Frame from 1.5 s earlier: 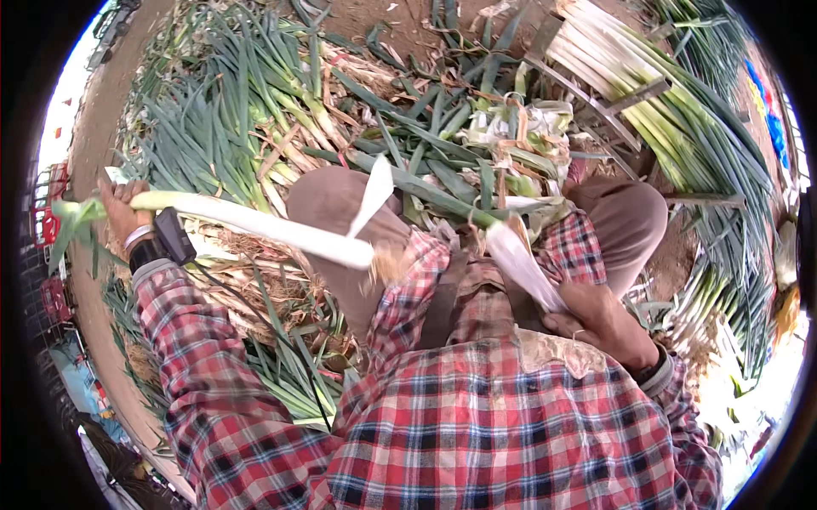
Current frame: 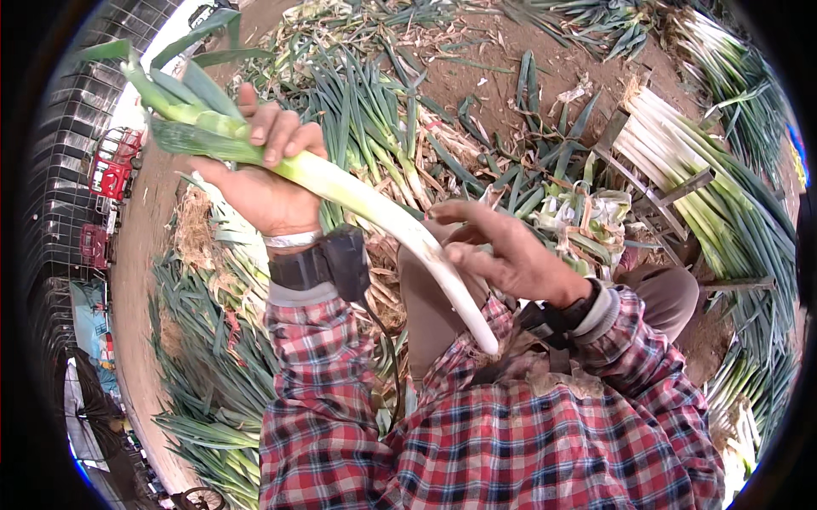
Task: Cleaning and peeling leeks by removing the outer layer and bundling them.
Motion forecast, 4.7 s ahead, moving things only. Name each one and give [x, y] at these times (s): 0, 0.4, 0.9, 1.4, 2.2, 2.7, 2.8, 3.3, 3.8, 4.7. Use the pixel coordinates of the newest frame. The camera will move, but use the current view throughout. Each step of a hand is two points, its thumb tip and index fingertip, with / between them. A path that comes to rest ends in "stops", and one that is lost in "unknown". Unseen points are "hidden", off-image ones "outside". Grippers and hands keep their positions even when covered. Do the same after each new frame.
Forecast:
long slender leek: [319, 176] [339, 138] [351, 146] [374, 117] [439, 108] [415, 76] [400, 106] [411, 127] [340, 159] [394, 153]
broad green leek leaf: [192, 138] [202, 43] [411, 47] hidden hidden hidden hidden hidden hidden hidden
pale strip of leek skin: hidden hidden hidden hidden hidden hidden hidden hidden [409, 155] [506, 167]
left hand: [179, 153]/[236, 93] [262, 101]/[296, 72] [317, 82]/[322, 81] [319, 71]/[355, 59] [419, 143]/[428, 143] [338, 46]/[380, 33] [346, 57]/[379, 49] [327, 74]/[388, 53] [272, 125]/[315, 114] [357, 116]/[400, 120]
right hand: [448, 253]/[441, 215] [334, 159]/[344, 110] [405, 177]/[415, 159] [396, 162]/[410, 137] [437, 141]/[435, 133] [436, 142]/[452, 133] [434, 161]/[447, 150] [463, 150]/[454, 144] [516, 275]/[510, 264] [509, 160]/[478, 157]

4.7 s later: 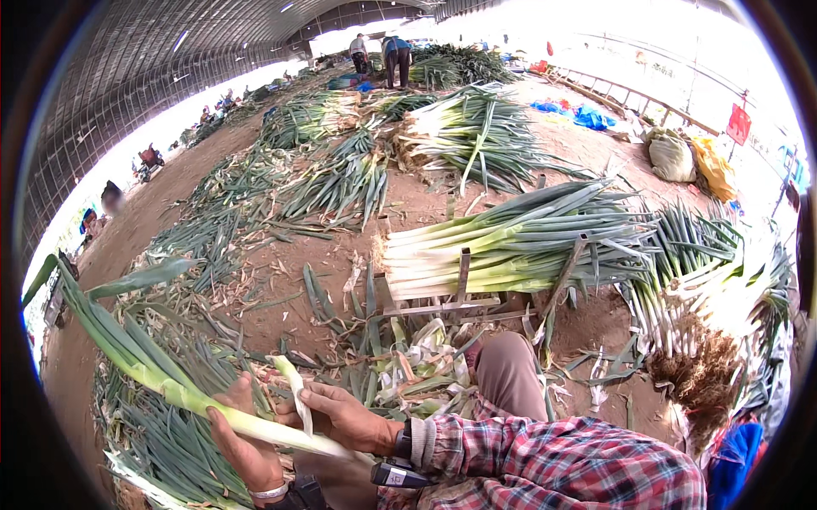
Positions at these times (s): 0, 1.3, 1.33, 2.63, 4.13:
long slender leek: [230, 418] [239, 439] [240, 441] [208, 478] [226, 482]
left hand: [200, 405]/[222, 398] [199, 389]/[199, 389] [197, 391]/[200, 390] [143, 488]/[158, 468] [192, 471]/[201, 452]
right hand: [294, 384]/[279, 392] [285, 469]/[285, 452] [284, 468]/[283, 451] [320, 468]/[316, 455] [292, 470]/[289, 455]

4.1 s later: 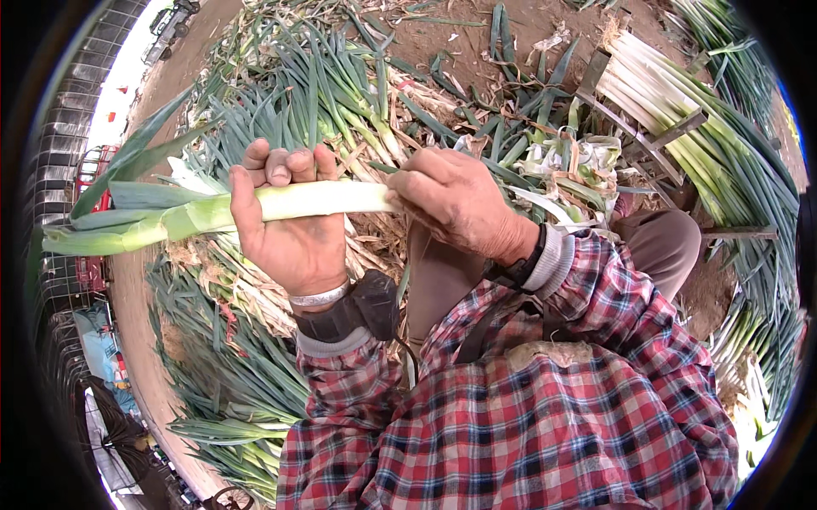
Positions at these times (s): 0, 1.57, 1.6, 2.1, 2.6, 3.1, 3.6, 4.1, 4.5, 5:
long slender leek: [274, 203] [274, 197] [274, 197] [281, 209] [277, 220] [293, 232] [291, 238] [289, 256] [294, 230] hidden
left hand: [227, 177]/[255, 147] [189, 161]/[195, 160] [189, 162]/[194, 161] [176, 188]/[184, 192] [148, 240]/[159, 229] [173, 229]/[195, 228] [162, 231]/[185, 232] [154, 242]/[175, 235] [157, 200]/[175, 194] unknown
right hand: [385, 210]/[394, 187] [480, 210]/[483, 198] [480, 211]/[484, 199] [477, 205]/[484, 197] [487, 228]/[489, 214] [483, 225]/[488, 210] [472, 230]/[475, 214] [488, 189]/[494, 188] [491, 215]/[499, 190] unknown

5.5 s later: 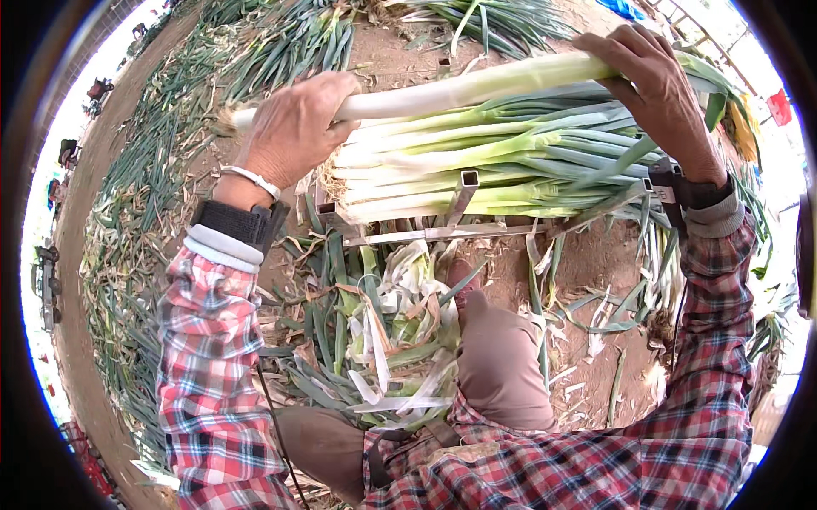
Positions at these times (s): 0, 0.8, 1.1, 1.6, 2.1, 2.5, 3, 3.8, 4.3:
long slender leek: [511, 79] [584, 47] [512, 158] [499, 168] [486, 172] [471, 168] [486, 160] [486, 160] hidden
left hand: [350, 118]/[346, 94] [407, 104]/[401, 90] [366, 184]/[370, 165] [351, 185]/[361, 145] [368, 188]/[374, 148] [396, 188]/[400, 147] [396, 186]/[401, 147] [438, 229]/[433, 212] [321, 395]/[311, 385]
right hand: [598, 74]/[576, 39] [635, 58]/[617, 31] [557, 153]/[547, 134] [529, 166]/[516, 142] [499, 164]/[499, 126] [508, 163]/[507, 126] [647, 166]/[643, 140] [542, 140]/[537, 112] [340, 234]/[332, 223]

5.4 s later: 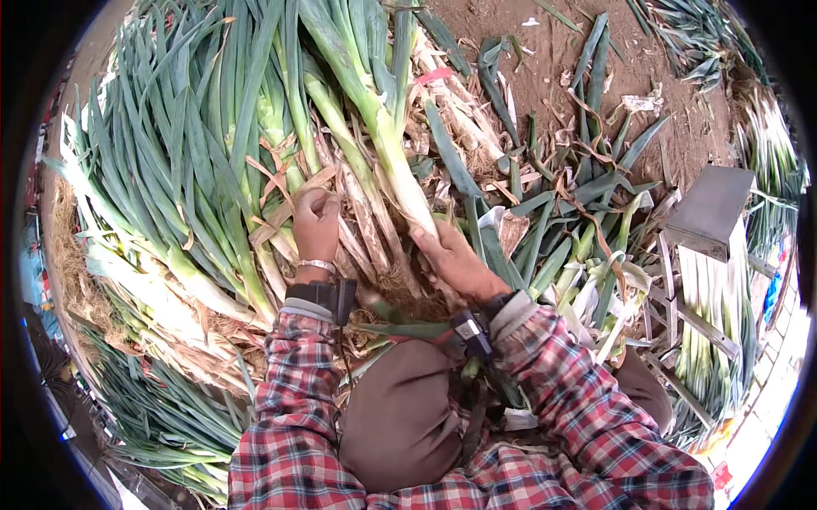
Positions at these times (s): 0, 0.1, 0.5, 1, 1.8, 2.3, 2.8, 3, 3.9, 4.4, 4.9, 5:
thick leek with fanned leaves: [383, 134] [407, 135] [441, 207] [234, 187] [414, 482] [644, 451] [537, 301] [555, 338] [578, 454] [618, 454] [602, 454] [613, 435]
withered outer leek leaves: hidden hidden [489, 140] [642, 445] hidden hidden hidden hidden hidden hidden hidden hidden
left hand: [329, 186]/[319, 182] [342, 160]/[338, 161] [386, 76]/[467, 55] unknown
right hand: [409, 230]/[415, 230] [438, 250]/[448, 245] [472, 377]/[498, 311] [599, 474]/[575, 454] outside/[466, 499] outside/[537, 497] outside/[596, 509] unknown

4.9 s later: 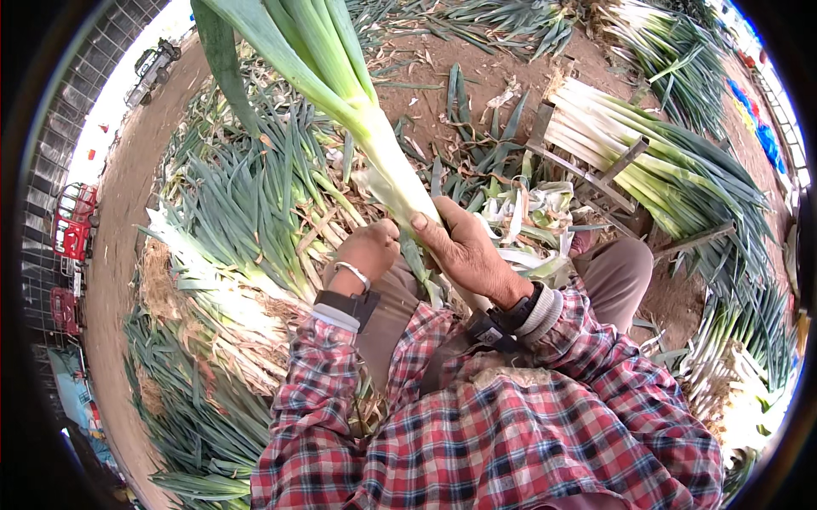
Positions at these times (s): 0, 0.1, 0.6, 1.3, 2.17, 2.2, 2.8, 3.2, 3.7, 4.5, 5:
thick leek with fanned leaves: [383, 150] [395, 150] [373, 194] [376, 203] [377, 192] [372, 185] [376, 184] [392, 195] [346, 189] [279, 168] [294, 200]
left hand: [380, 223]/[377, 221] [354, 187]/[362, 174] [352, 140]/[360, 133] [348, 151]/[365, 142] [339, 157]/[355, 140] [336, 153]/[350, 136] [322, 160]/[347, 143] [345, 172]/[358, 153] [284, 139]/[321, 131] [192, 138]/[218, 122] [242, 125]/[250, 99]
right hand: [405, 218]/[410, 227] [408, 216]/[414, 225] [410, 229]/[417, 215] [404, 244]/[411, 225] [405, 237]/[399, 202] [401, 236]/[395, 202] [397, 227]/[414, 209] [394, 208]/[410, 192] [435, 268]/[440, 251] [369, 245]/[359, 209] [343, 255]/[354, 236]

